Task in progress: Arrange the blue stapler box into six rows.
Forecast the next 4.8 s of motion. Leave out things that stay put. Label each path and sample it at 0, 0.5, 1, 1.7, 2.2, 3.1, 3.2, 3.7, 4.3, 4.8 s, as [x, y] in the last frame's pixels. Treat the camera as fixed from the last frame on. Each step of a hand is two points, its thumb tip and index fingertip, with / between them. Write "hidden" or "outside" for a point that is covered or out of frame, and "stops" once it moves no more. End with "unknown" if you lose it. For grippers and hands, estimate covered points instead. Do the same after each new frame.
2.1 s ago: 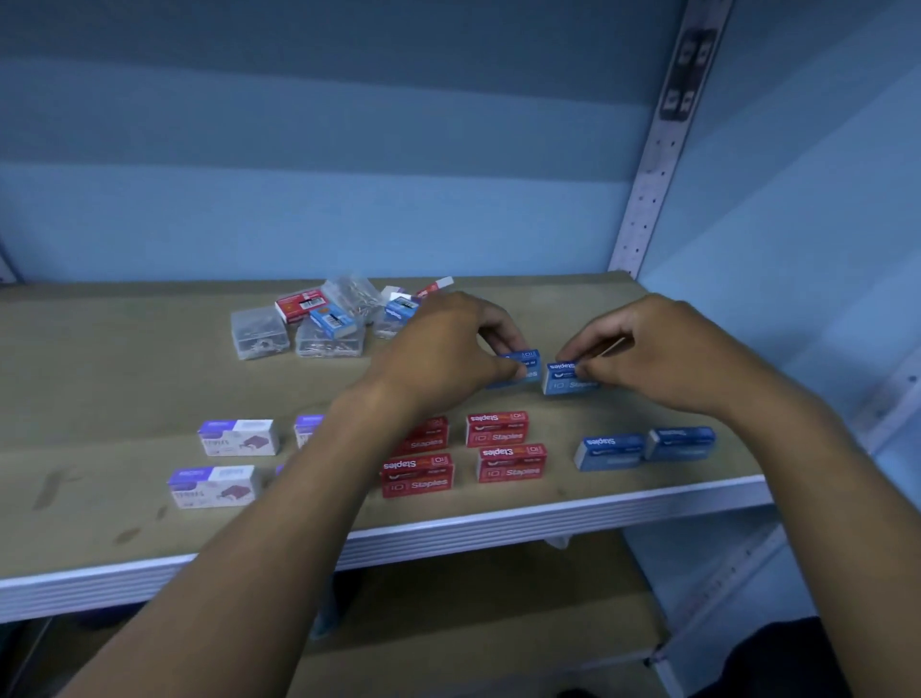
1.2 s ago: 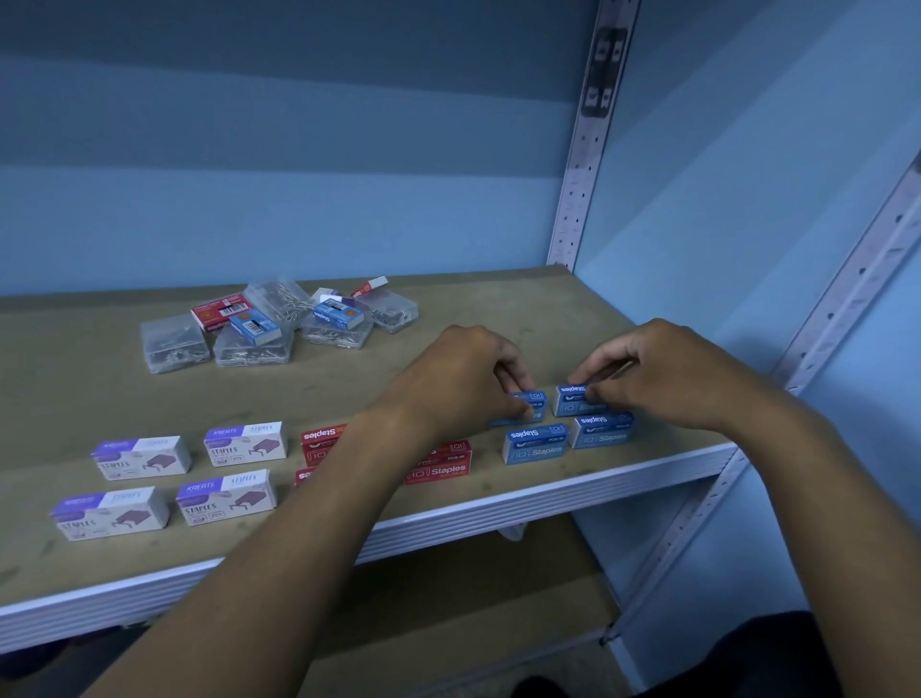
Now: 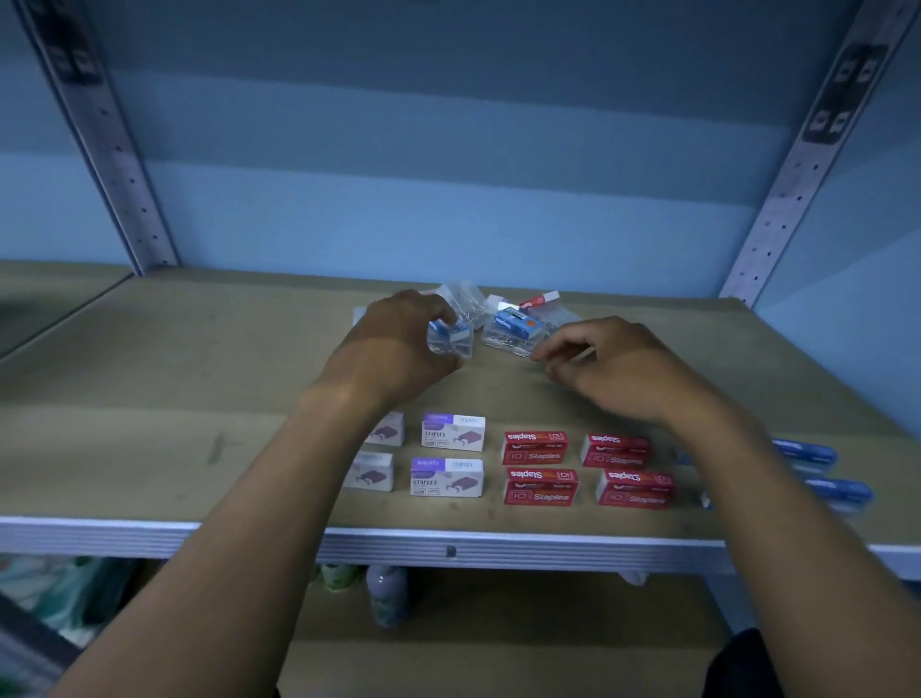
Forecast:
blue staples box: [443, 334] [457, 329] [453, 335] [448, 346] [450, 378] [453, 382] [454, 383] [457, 384] [541, 383] [677, 393]
blue staples box: [518, 322] [515, 324] [523, 334] [538, 363] [537, 390] [560, 374] [555, 379] [538, 395] [610, 379] [736, 396]
left hand: [462, 359]/[458, 321] [466, 353]/[456, 308] [453, 343]/[451, 318] [468, 348]/[461, 347] [470, 379]/[469, 369] [449, 378]/[474, 364] [452, 378]/[476, 363] [461, 379]/[480, 365] [540, 377]/[551, 366] [669, 391]/[676, 378]
right hand: [552, 359]/[532, 357] [520, 352]/[504, 307] [539, 345]/[522, 331] [552, 348]/[536, 348] [546, 377]/[531, 374] [554, 367]/[508, 325] [548, 374]/[509, 317] [526, 387]/[507, 350] [610, 377]/[594, 360] [742, 396]/[725, 377]

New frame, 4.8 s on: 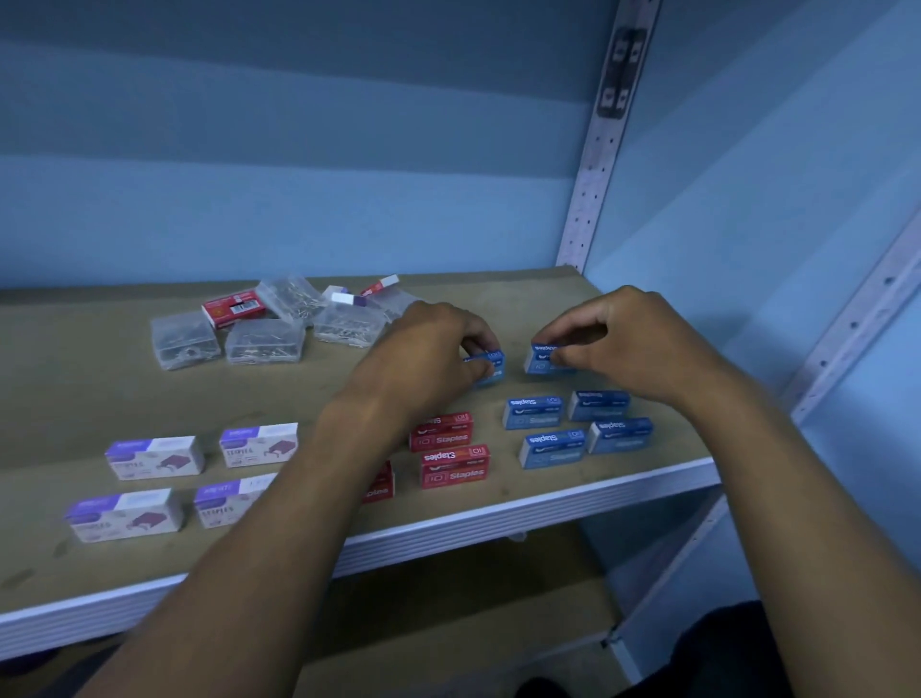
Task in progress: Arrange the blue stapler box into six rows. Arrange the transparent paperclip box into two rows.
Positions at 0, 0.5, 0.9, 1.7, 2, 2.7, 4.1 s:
blue staples box: [484, 366] [539, 377] [543, 381] [492, 385] stops
blue staples box: [548, 358] [575, 372] [579, 379] [588, 378] stops
clear paperclip box: [265, 341] [265, 341] [265, 341] [265, 341] [265, 341] [272, 344] [267, 380]
clear paperclip box: [350, 325] [350, 325] [350, 325] [350, 325] [350, 325] [348, 331] [361, 353]
left hand: [490, 363]/[496, 349] [531, 374]/[542, 362] [534, 380]/[544, 365] [383, 358]/[384, 334] [296, 371]/[292, 332] [291, 368]/[285, 323] [273, 375]/[284, 354]
right hand: [553, 358]/[538, 342] [578, 368]/[562, 355] [582, 375]/[567, 362] [472, 326]/[457, 326] [385, 339]/[374, 314] [345, 354]/[326, 316] [368, 335]/[347, 337]

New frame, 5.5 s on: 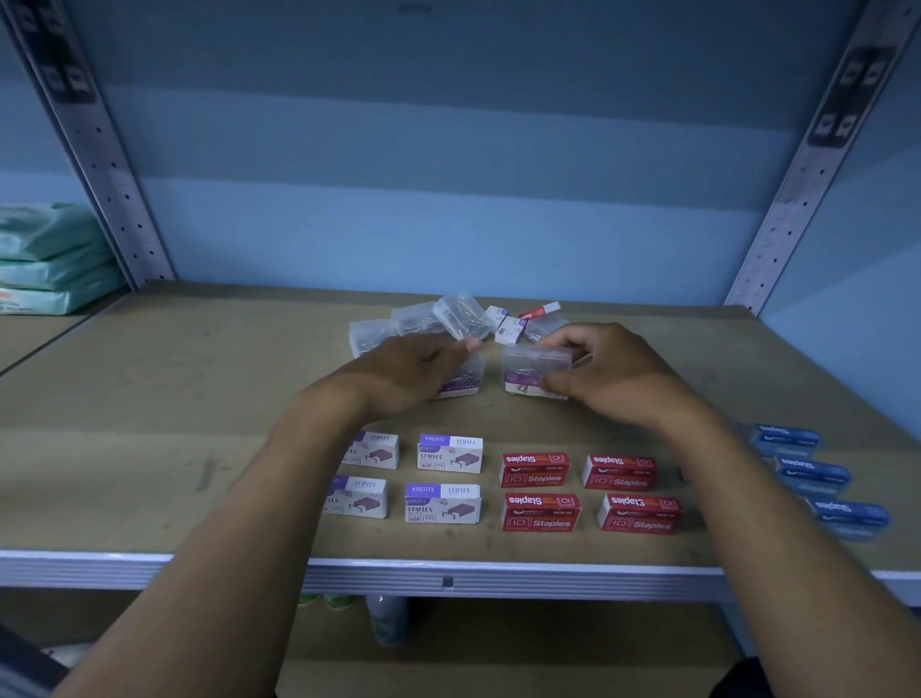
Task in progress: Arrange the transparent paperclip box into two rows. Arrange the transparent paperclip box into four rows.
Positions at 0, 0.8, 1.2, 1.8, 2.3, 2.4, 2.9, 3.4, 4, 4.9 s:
clear paperclip box: [458, 374] [451, 364] [414, 376] [373, 378] [173, 407] [135, 418] [16, 496] [2, 519] [50, 503] [50, 503]
clear paperclip box: [537, 371] [544, 376] [521, 384] [505, 377] [382, 371] [355, 374] [277, 446] [264, 469] [270, 475] [270, 475]
left hand: [480, 342]/[478, 346] [465, 360]/[465, 322] [420, 372]/[426, 344] [385, 367]/[396, 342] [217, 390]/[235, 356] [189, 397]/[208, 362] [90, 456]/[116, 422] [94, 468]/[129, 410] [313, 375]/[316, 337] [388, 371]/[377, 353]
right hand: [541, 379]/[531, 352] [537, 382]/[519, 315] [514, 386]/[503, 355] [497, 371]/[490, 350] [367, 369]/[359, 340] [335, 374]/[325, 345] [227, 455]/[219, 423] [197, 482]/[203, 441] [363, 396]/[348, 363] [436, 353]/[432, 284]

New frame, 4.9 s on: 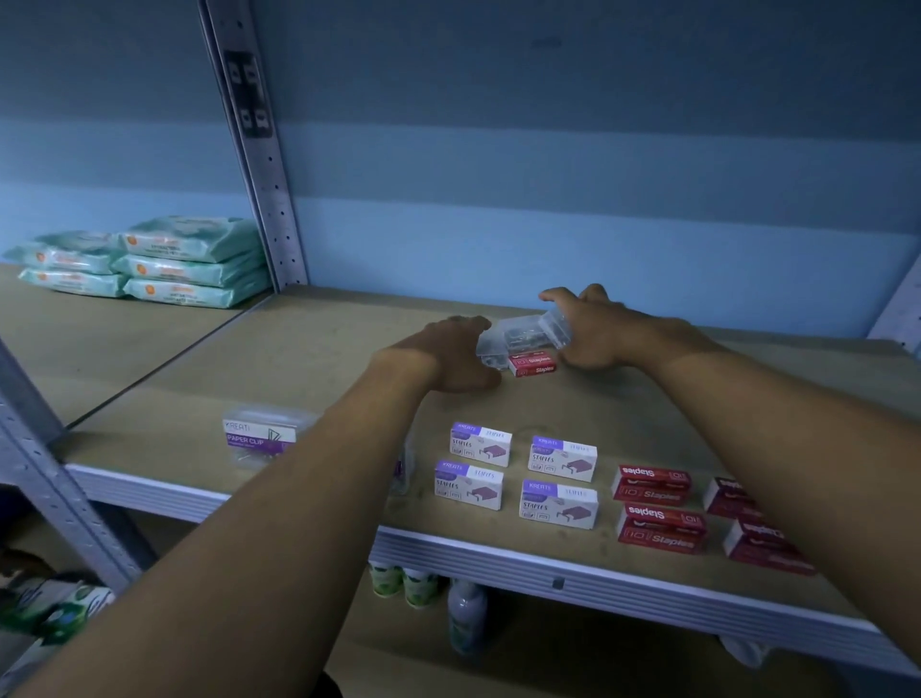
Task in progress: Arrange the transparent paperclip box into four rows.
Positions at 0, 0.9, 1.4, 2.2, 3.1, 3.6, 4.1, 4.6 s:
clear paperclip box: [492, 350] [495, 351] [480, 379] [482, 398] [435, 375] [334, 374] [320, 394] [321, 394]
clear paperclip box: [554, 328] [591, 334] [624, 355] [597, 405] [545, 384] [435, 386] [405, 404] [399, 401]
left hand: [498, 375]/[484, 359] [511, 337]/[482, 332] [530, 343]/[473, 358] [550, 366]/[480, 375] [436, 369]/[459, 350] [335, 369]/[360, 346] [323, 390]/[348, 367] [330, 377]/[354, 338]
right hand: [542, 364]/[539, 297] [590, 331]/[577, 299] [611, 345]/[590, 320] [574, 386]/[571, 343] [555, 373]/[543, 349] [443, 378]/[434, 352] [407, 396]/[402, 368] [419, 370]/[416, 360]

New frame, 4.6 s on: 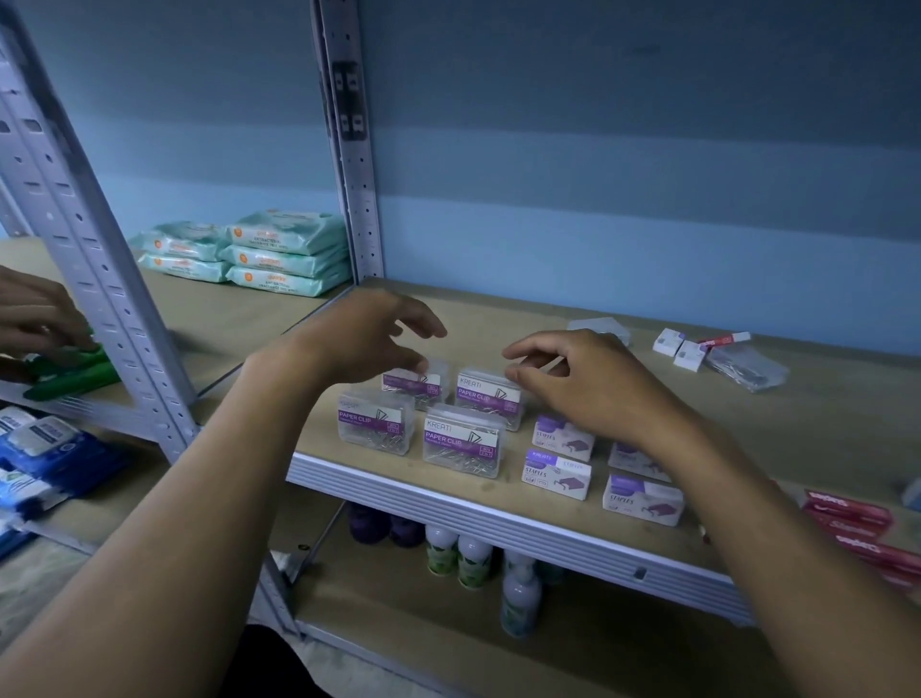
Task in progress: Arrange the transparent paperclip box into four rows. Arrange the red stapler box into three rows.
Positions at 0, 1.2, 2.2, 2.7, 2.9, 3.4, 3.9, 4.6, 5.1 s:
red staples box: hidden hidden [627, 372] [637, 377] [641, 389] [632, 395] [640, 395] [737, 417] [733, 457]
red staples box: [724, 340] [733, 339] [720, 338] [725, 374] [719, 408] [710, 410] [711, 410] [805, 453] [816, 474]
left hand: [426, 367]/[447, 332] [657, 386]/[656, 344] [613, 371]/[639, 360] [628, 393]/[651, 363] [635, 403]/[665, 375] [616, 391]/[652, 383] [647, 393]/[665, 384] [736, 413]/[762, 404] [742, 455]/[765, 446]
right hand: [511, 366]/[504, 356] [719, 352]/[722, 325] [742, 353]/[744, 344] [745, 371]/[739, 374] [743, 404]/[739, 407] [736, 412]/[731, 415] [716, 396]/[701, 386] [825, 440]/[791, 431] [837, 467]/[808, 455]

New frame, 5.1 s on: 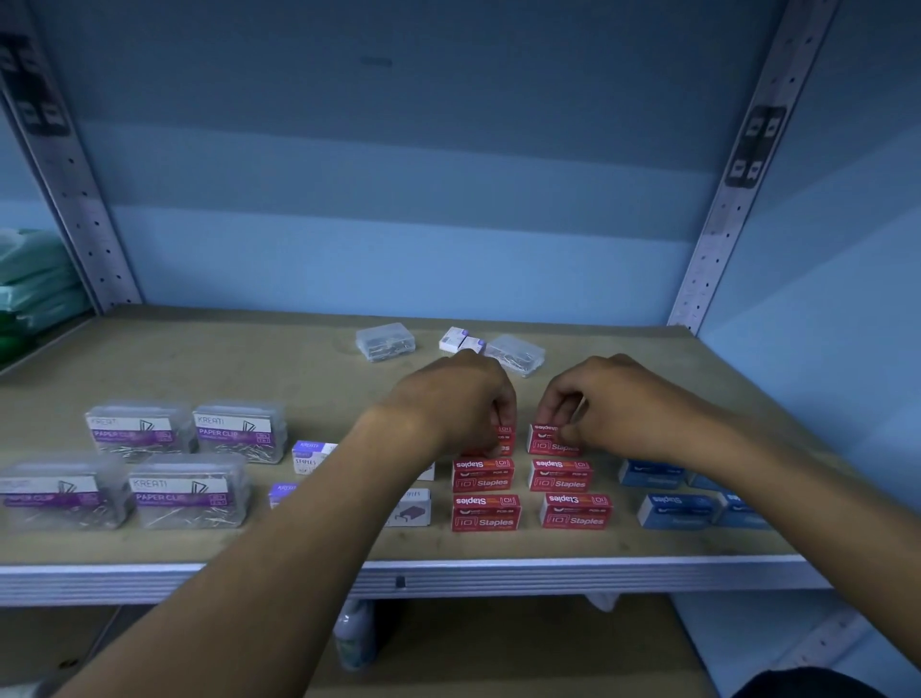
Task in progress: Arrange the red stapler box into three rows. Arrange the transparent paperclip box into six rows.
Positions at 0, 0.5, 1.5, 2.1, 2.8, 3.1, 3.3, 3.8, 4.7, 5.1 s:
clear paperclip box: [386, 341] [386, 341] [398, 337] [406, 363] [414, 375] [415, 378] [416, 377] [431, 365] [410, 379] [367, 363]
clear paperclip box: [515, 354] [515, 354] [509, 349] [510, 360] [522, 368] [520, 377] [519, 376] [521, 376] [518, 375] [482, 366]
left hand: [493, 438]/[511, 425] [491, 383]/[476, 364] [419, 384]/[404, 326] [414, 385]/[405, 353] [417, 373]/[433, 358] [424, 355]/[434, 360] [420, 343]/[424, 358] [430, 384]/[423, 360] [415, 374]/[421, 353] [369, 360]/[382, 343]
right hand: [562, 432]/[541, 426] [526, 391]/[516, 383] [499, 368]/[488, 331] [513, 376]/[489, 352] [532, 351]/[514, 352] [526, 355]/[509, 358] [528, 356]/[509, 356] [525, 385]/[509, 361] [517, 371]/[504, 348] [483, 360]/[469, 343]

